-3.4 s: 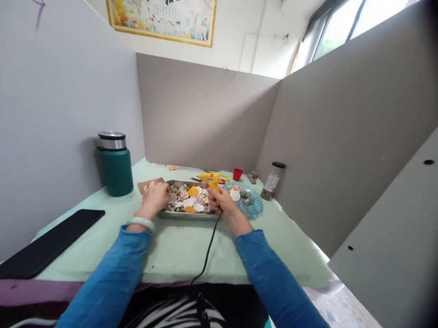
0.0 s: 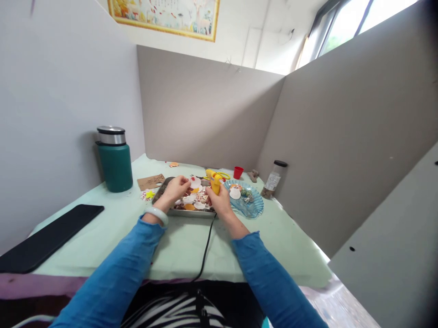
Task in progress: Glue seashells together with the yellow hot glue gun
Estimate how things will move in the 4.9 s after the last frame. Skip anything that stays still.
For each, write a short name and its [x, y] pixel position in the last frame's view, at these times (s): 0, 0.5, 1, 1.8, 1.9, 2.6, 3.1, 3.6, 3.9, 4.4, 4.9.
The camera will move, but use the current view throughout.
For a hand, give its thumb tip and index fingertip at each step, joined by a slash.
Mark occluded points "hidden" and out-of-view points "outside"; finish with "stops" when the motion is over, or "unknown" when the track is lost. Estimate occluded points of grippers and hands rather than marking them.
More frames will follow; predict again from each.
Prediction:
left hand: [192, 184]/[189, 185] [198, 189]/[195, 188] [203, 188]/[198, 192] [191, 179]/[190, 183] [191, 179]/[190, 183] [193, 180]/[192, 184] stops
right hand: [206, 188]/[209, 184] [205, 188]/[209, 185] [206, 189]/[209, 186] [203, 190]/[209, 200] stops

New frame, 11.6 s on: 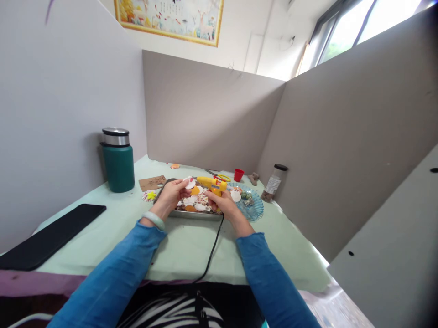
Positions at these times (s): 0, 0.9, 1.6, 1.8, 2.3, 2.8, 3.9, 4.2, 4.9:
yellow hot glue gun: [215, 185] [215, 185] [215, 185] [216, 184] [212, 185] [210, 186] [221, 181] [223, 180] [220, 177]
white seashell with red spot: [190, 183] [192, 184] [187, 181] [184, 180] [182, 178] [179, 180] [188, 183] [189, 184] [221, 198]
left hand: [192, 180]/[190, 183] [194, 181]/[193, 185] [188, 179]/[187, 181] [186, 180]/[185, 179] [184, 182]/[181, 179] [183, 182]/[178, 180] [189, 184]/[187, 183] [191, 185]/[188, 183] [221, 195]/[215, 200]
right hand: [205, 192]/[211, 201] [205, 192]/[210, 201] [205, 191]/[210, 199] [206, 190]/[210, 198] [203, 192]/[206, 193] [202, 195]/[205, 196] [222, 178]/[217, 188] [224, 177]/[217, 182] [216, 182]/[213, 185]

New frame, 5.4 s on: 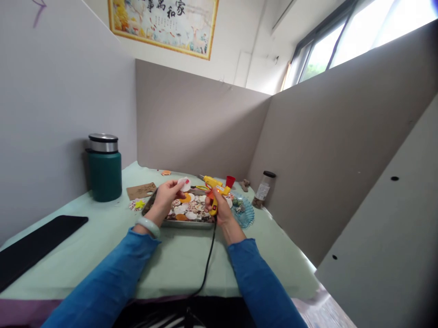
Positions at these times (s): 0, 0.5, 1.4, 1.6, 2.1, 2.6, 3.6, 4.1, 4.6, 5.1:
yellow hot glue gun: [215, 188] [208, 192] stops
right hand: [213, 188]/[206, 193] [204, 194]/[199, 201] stops

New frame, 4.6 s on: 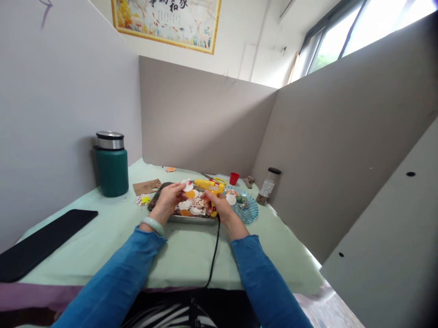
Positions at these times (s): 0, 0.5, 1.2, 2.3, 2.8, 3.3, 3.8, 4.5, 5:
yellow hot glue gun: [213, 188] [212, 187] [208, 190] [196, 196] [200, 203] stops
white seashell with red spot: [188, 186] [187, 187] [182, 186] [173, 180] [172, 179] [177, 181] [191, 188] [195, 191] [196, 191]
left hand: [189, 184]/[185, 187] [187, 184]/[185, 189] [181, 181]/[176, 188] [176, 182]/[173, 183] [176, 180]/[172, 181] [182, 182]/[178, 184] [196, 190]/[192, 186] [200, 191]/[197, 189] [200, 188]/[198, 189]
right hand: [206, 191]/[202, 197] [206, 190]/[203, 198] [204, 192]/[201, 200] [196, 204]/[202, 201] [181, 204]/[180, 205] [197, 186]/[197, 184] [202, 185]/[203, 186] stops

